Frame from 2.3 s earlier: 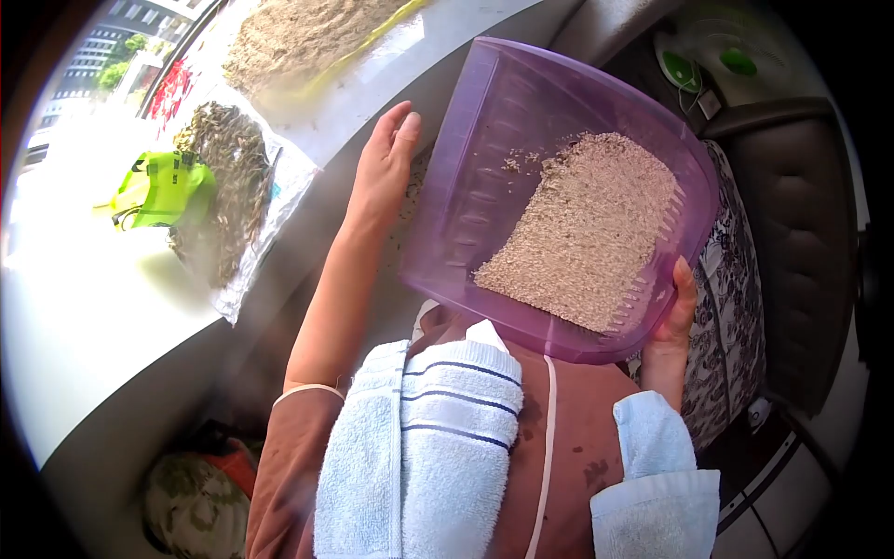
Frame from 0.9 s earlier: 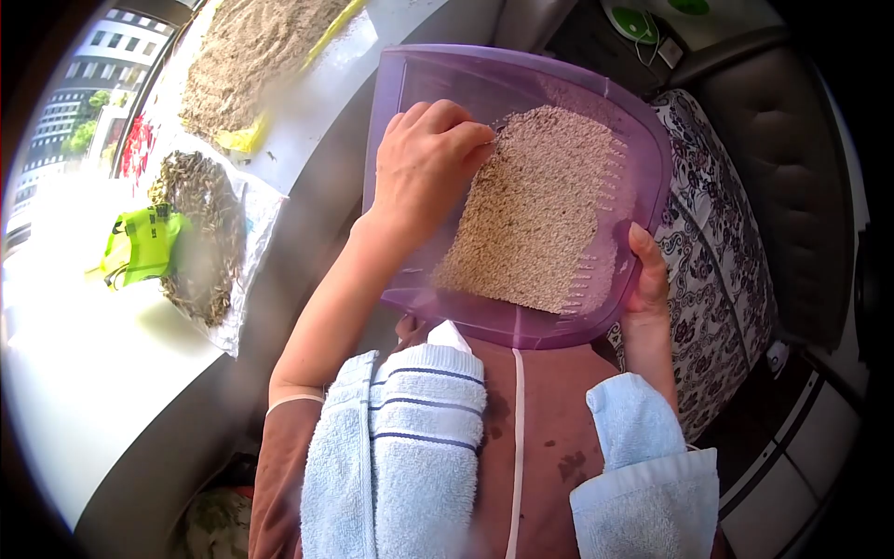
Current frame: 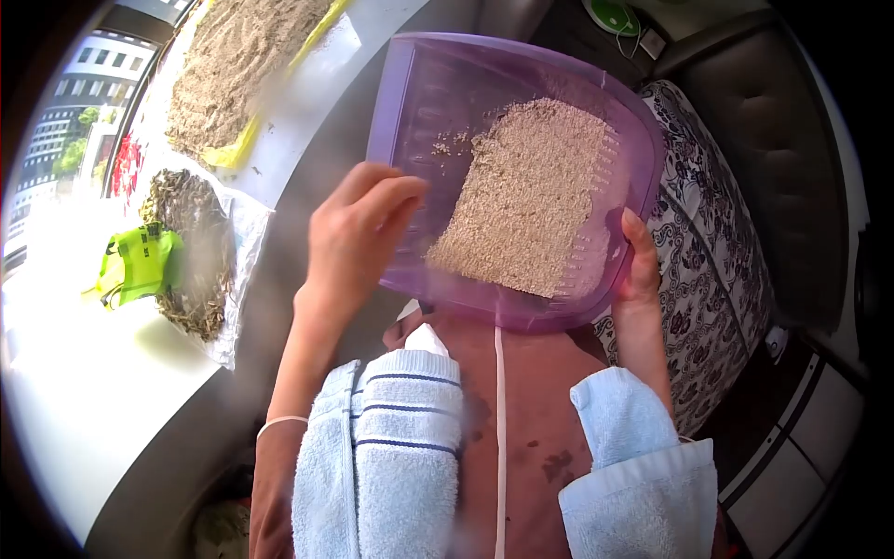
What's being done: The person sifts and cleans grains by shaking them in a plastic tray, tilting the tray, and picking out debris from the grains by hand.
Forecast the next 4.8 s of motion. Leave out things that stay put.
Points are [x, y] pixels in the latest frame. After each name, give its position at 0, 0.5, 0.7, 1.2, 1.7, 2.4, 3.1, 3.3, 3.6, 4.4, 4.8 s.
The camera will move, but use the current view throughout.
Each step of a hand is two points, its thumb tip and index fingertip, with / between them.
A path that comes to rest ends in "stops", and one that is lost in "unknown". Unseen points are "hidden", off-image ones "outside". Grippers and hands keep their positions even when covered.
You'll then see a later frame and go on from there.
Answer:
purple plastic tray with grains: [513, 182] [508, 187] [509, 188] [514, 186] [518, 185] [518, 192] [517, 189] [519, 184] [533, 139] [445, 161] [428, 123]
left hand: [406, 201]/[412, 185] [470, 172]/[476, 161] [468, 175]/[472, 165] [454, 182]/[455, 161] [322, 256]/[321, 248] [510, 220]/[512, 206] [485, 202]/[493, 207] [483, 221]/[490, 205] [316, 198]/[306, 177] [325, 154]/[355, 136] [267, 148]/[268, 118]
right hand: [629, 212]/[590, 181] [625, 219]/[589, 178] [628, 218]/[591, 179] [631, 217]/[593, 185] [637, 217]/[597, 184] [631, 226]/[598, 187] [638, 221]/[598, 190] [638, 218]/[598, 186] [647, 192]/[606, 159] [558, 129]/[536, 96] [572, 139]/[566, 79]

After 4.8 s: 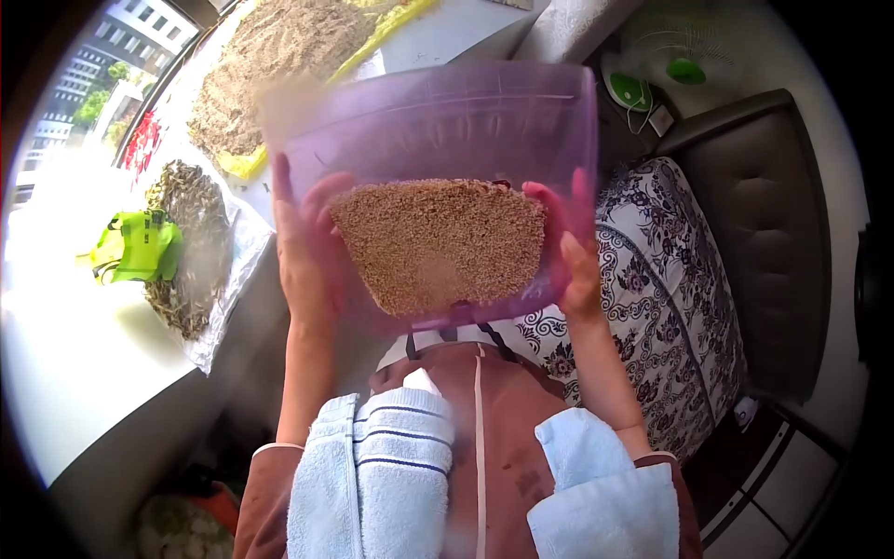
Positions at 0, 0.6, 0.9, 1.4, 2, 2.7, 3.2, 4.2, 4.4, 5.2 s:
purple plastic tray with grains: [436, 203] [440, 228] [454, 208] [472, 225] [470, 249] [513, 254] [476, 231] [441, 236] [412, 244] [421, 232]
left hand: [292, 196]/[295, 160] [318, 204]/[320, 169] [298, 201]/[303, 160] [336, 178]/[347, 149] [369, 192]/[374, 169] [446, 179]/[438, 140] [374, 183]/[390, 168] [346, 229]/[363, 218] [325, 234]/[343, 225] [331, 238]/[347, 223]
right hand: [559, 233]/[566, 174] [555, 233]/[548, 191] [574, 248]/[578, 189] [576, 264]/[580, 215] [563, 269]/[567, 232] [589, 275]/[580, 242] [580, 231]/[567, 198] [500, 230]/[494, 203] [475, 235]/[470, 210] [481, 229]/[476, 199]

